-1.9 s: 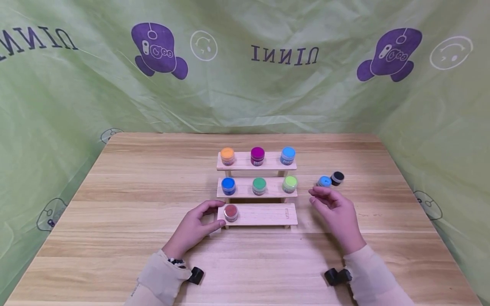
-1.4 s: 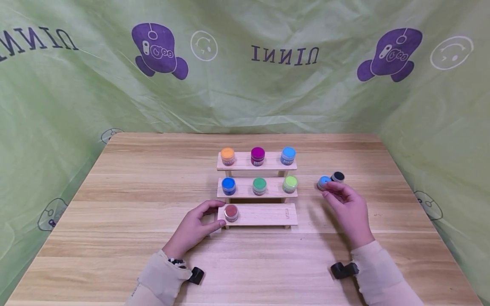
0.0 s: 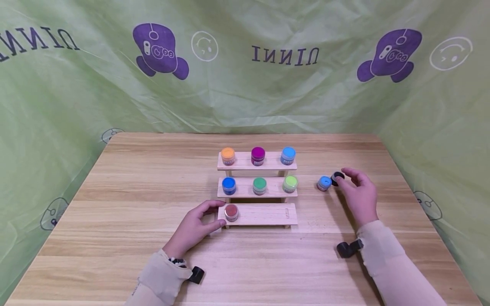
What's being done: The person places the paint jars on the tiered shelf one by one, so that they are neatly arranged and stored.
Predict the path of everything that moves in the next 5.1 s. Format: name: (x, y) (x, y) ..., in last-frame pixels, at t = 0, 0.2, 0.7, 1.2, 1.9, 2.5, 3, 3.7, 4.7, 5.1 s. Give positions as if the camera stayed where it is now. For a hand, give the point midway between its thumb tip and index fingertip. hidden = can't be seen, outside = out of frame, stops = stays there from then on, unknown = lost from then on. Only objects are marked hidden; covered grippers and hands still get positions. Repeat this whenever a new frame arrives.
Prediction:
black paint jar: (338, 178) (338, 178) (338, 178) (338, 179) (340, 181) (342, 184) (339, 190) (324, 197) (301, 208) (294, 208)
right hand: (342, 172) (341, 171) (340, 172) (341, 175) (345, 175) (345, 179) (340, 184) (324, 192) (298, 207) (290, 208)

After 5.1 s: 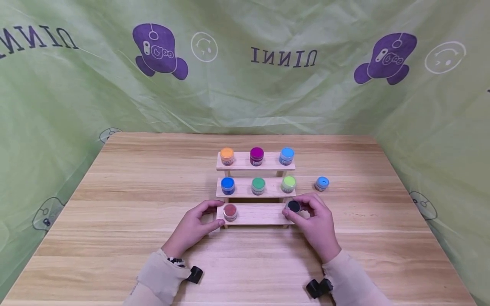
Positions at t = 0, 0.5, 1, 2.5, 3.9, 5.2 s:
black paint jar: (292, 207) (285, 208) (272, 211) (260, 212) stops
right hand: (289, 208) (280, 208) (266, 211) (254, 211) (275, 202) (317, 177)

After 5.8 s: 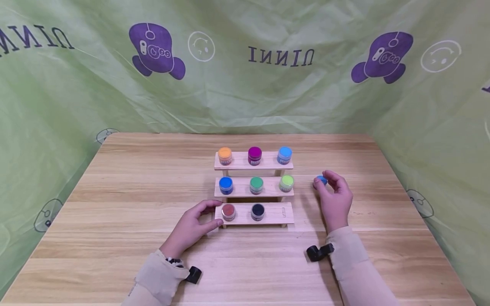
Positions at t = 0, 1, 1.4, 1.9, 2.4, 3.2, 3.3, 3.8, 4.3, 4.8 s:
light blue paint jar: (320, 182) (320, 182) (320, 182) (317, 183) (317, 189) (307, 201) (305, 202) (298, 206) (295, 208) (288, 210)
right hand: (322, 175) (322, 177) (322, 176) (320, 178) (319, 184) (307, 197) (305, 198) (299, 204) (294, 206) (288, 209)

